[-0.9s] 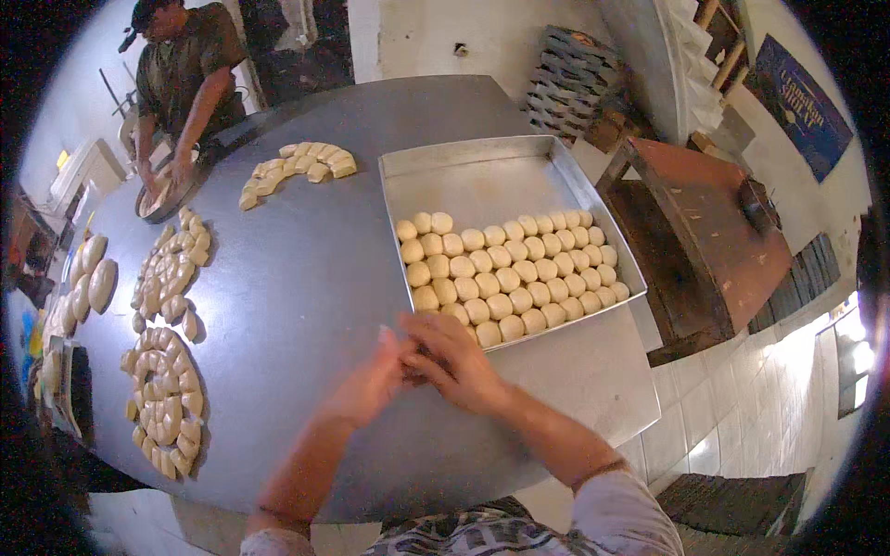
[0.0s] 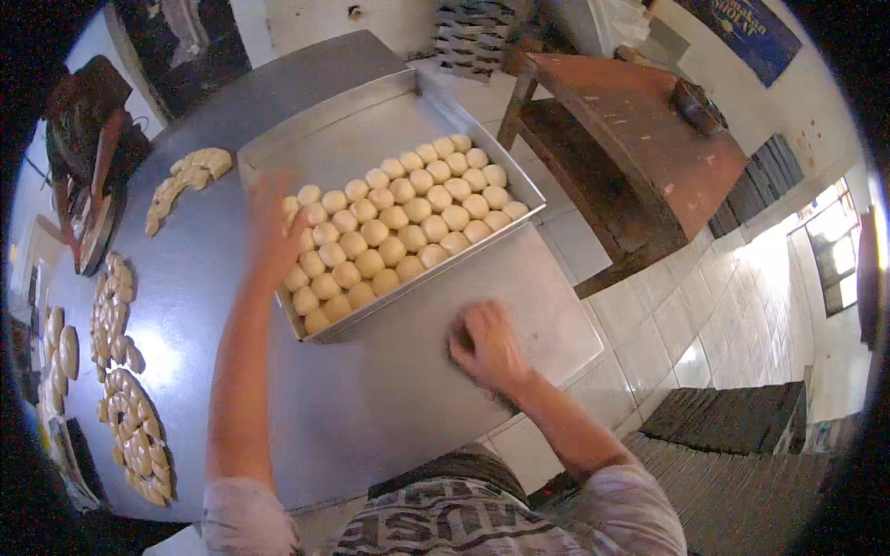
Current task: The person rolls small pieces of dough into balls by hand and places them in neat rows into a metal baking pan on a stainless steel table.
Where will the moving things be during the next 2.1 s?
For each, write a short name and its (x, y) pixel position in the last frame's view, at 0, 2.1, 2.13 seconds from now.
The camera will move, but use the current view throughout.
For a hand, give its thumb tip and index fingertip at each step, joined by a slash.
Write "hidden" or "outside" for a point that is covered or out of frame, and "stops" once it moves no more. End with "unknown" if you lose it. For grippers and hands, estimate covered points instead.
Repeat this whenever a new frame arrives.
left hand: (294, 214)/(274, 184) (192, 174)/(199, 168) (185, 183)/(191, 172)
right hand: (467, 317)/(481, 306) (403, 395)/(402, 350) (405, 395)/(406, 350)

